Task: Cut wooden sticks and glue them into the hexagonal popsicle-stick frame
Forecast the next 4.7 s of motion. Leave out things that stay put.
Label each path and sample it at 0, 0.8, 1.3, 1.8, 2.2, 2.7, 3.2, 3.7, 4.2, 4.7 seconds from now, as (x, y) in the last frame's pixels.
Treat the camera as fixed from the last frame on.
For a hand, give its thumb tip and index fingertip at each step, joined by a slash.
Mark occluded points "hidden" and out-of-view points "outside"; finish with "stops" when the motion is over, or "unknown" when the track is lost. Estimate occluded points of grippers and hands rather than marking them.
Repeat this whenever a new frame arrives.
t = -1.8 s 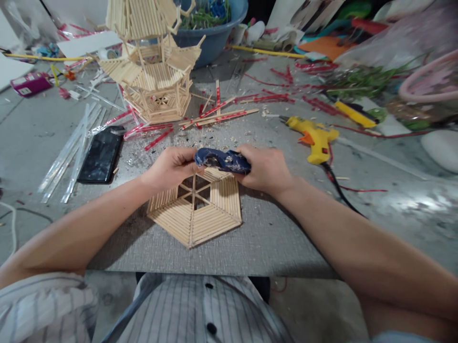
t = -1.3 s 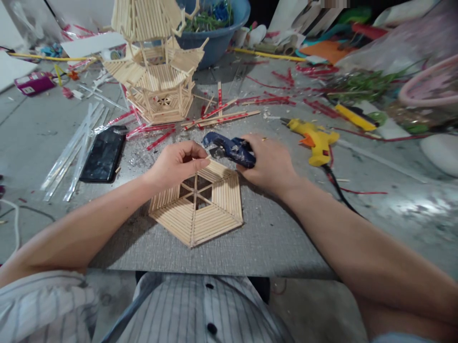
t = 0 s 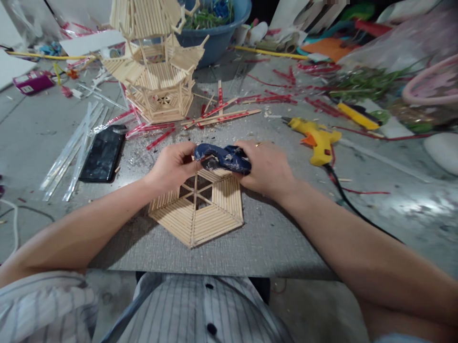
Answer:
blue cutting pliers: (228, 158) (227, 159) (232, 154) (237, 143) (236, 146) (228, 157) (228, 159) (229, 159) (230, 159) (238, 146)
tiny cut wooden stick piece: hidden hidden (207, 158) (208, 170) (205, 158) hidden hidden hidden hidden (208, 166)
left hand: (202, 162)/(196, 167) (203, 163)/(199, 166) (207, 163)/(205, 164) (207, 172)/(206, 177) (202, 163)/(199, 164) (202, 159)/(191, 166) (200, 161)/(190, 167) (200, 163)/(194, 167) (201, 163)/(196, 168) (206, 170)/(206, 172)
right hand: (233, 169)/(229, 150) (232, 170)/(230, 155) (235, 166)/(235, 154) (228, 158)/(245, 137) (231, 159)/(235, 140) (230, 169)/(230, 148) (230, 171)/(229, 151) (231, 172)/(226, 152) (231, 172)/(229, 157) (232, 159)/(238, 145)

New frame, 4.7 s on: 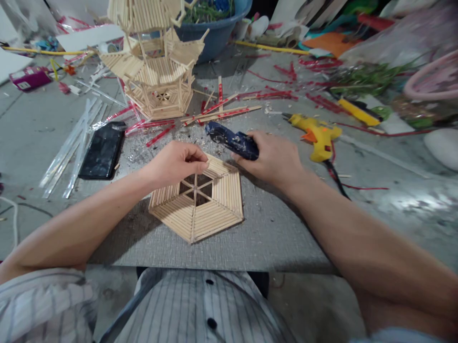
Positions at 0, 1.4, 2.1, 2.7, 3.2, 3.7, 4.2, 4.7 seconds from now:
tiny cut wooden stick piece: (208, 162) (209, 198) (209, 199) (209, 200) (208, 199) (207, 198) (207, 197) (205, 202)
left hand: (206, 166)/(205, 169) (204, 199)/(199, 207) (206, 201)/(199, 206) (206, 201)/(199, 206) (207, 200)/(198, 206) (207, 201)/(195, 206) (205, 199)/(194, 205) (203, 203)/(198, 206)
right hand: (231, 155)/(238, 141) (226, 161)/(236, 141) (224, 161)/(238, 139) (223, 159)/(240, 139) (222, 154)/(230, 132) (253, 135)/(259, 122) (314, 140)/(325, 143) (326, 141)/(324, 144)

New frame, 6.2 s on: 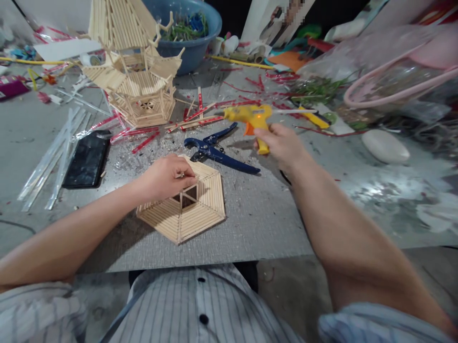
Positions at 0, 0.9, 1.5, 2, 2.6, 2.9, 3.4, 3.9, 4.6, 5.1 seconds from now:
yellow hot glue gun: (253, 118) (239, 151) (228, 175) (224, 181) (225, 181) (224, 180) (224, 181) (226, 179) (246, 152) (241, 151)
tiny cut wooden stick piece: (180, 174) (179, 145) (179, 145) (179, 145) (179, 145) (179, 145) (180, 146) (180, 145) (182, 147) (188, 155)
left hand: (196, 180)/(192, 184) (182, 149)/(176, 155) (182, 148)/(175, 155) (183, 149)/(174, 156) (184, 149)/(175, 156) (184, 149)/(177, 155) (184, 149)/(176, 156) (184, 149)/(175, 156) (186, 154)/(180, 157) (187, 161)/(185, 164)

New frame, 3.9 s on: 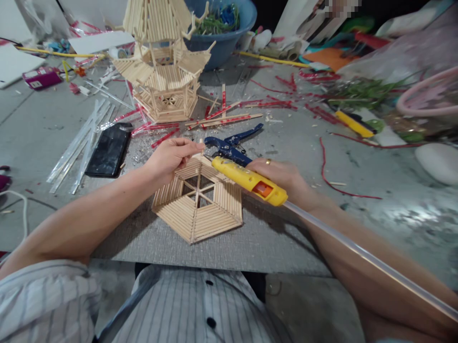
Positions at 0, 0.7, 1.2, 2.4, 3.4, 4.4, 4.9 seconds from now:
yellow hot glue gun: (250, 181) (279, 154) (273, 152) (271, 155) (272, 155) (289, 137) (287, 137)
tiny cut wooden stick piece: (201, 141) (203, 144) (209, 152) (208, 154) (208, 153) (212, 199) (211, 200)
left hand: (205, 145)/(195, 152) (207, 151)/(200, 154) (207, 158)/(204, 162) (207, 158)/(205, 163) (206, 157)/(204, 162) (207, 198)/(204, 201) (205, 201)/(203, 205)
right hand: (243, 184)/(243, 183) (250, 169)/(257, 173) (254, 170)/(254, 171) (249, 172)/(256, 173) (254, 173)/(257, 173) (270, 152)/(268, 150) (268, 153)/(265, 152)

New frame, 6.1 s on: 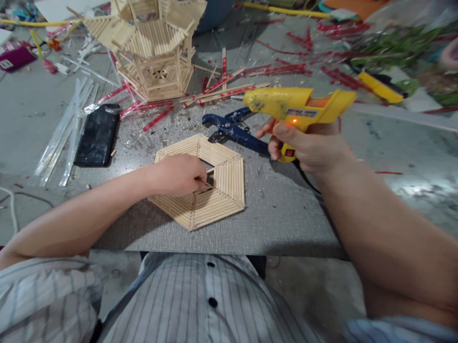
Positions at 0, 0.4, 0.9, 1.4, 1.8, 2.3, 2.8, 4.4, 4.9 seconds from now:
left hand: (202, 186)/(200, 192) (203, 187)/(201, 193) (203, 186)/(200, 192) (203, 187)/(201, 191) (203, 186)/(201, 190) (203, 187)/(201, 190) (202, 188)/(201, 192) (210, 182)/(194, 186) (198, 151)/(192, 158)

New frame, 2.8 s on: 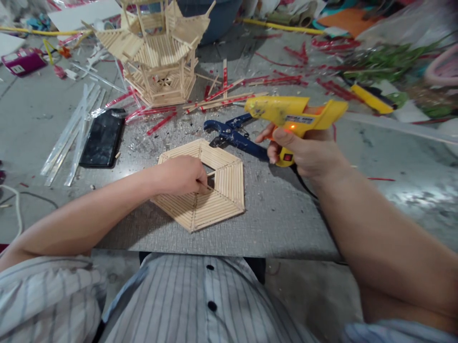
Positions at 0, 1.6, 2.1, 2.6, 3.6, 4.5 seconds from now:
yellow hot glue gun: (293, 114) hidden hidden (338, 134) stops
left hand: (204, 190)/(202, 194) (211, 184)/(196, 188) (201, 155)/(194, 161) (147, 126)/(147, 130) (154, 137)/(154, 138) (183, 158)/(175, 150)

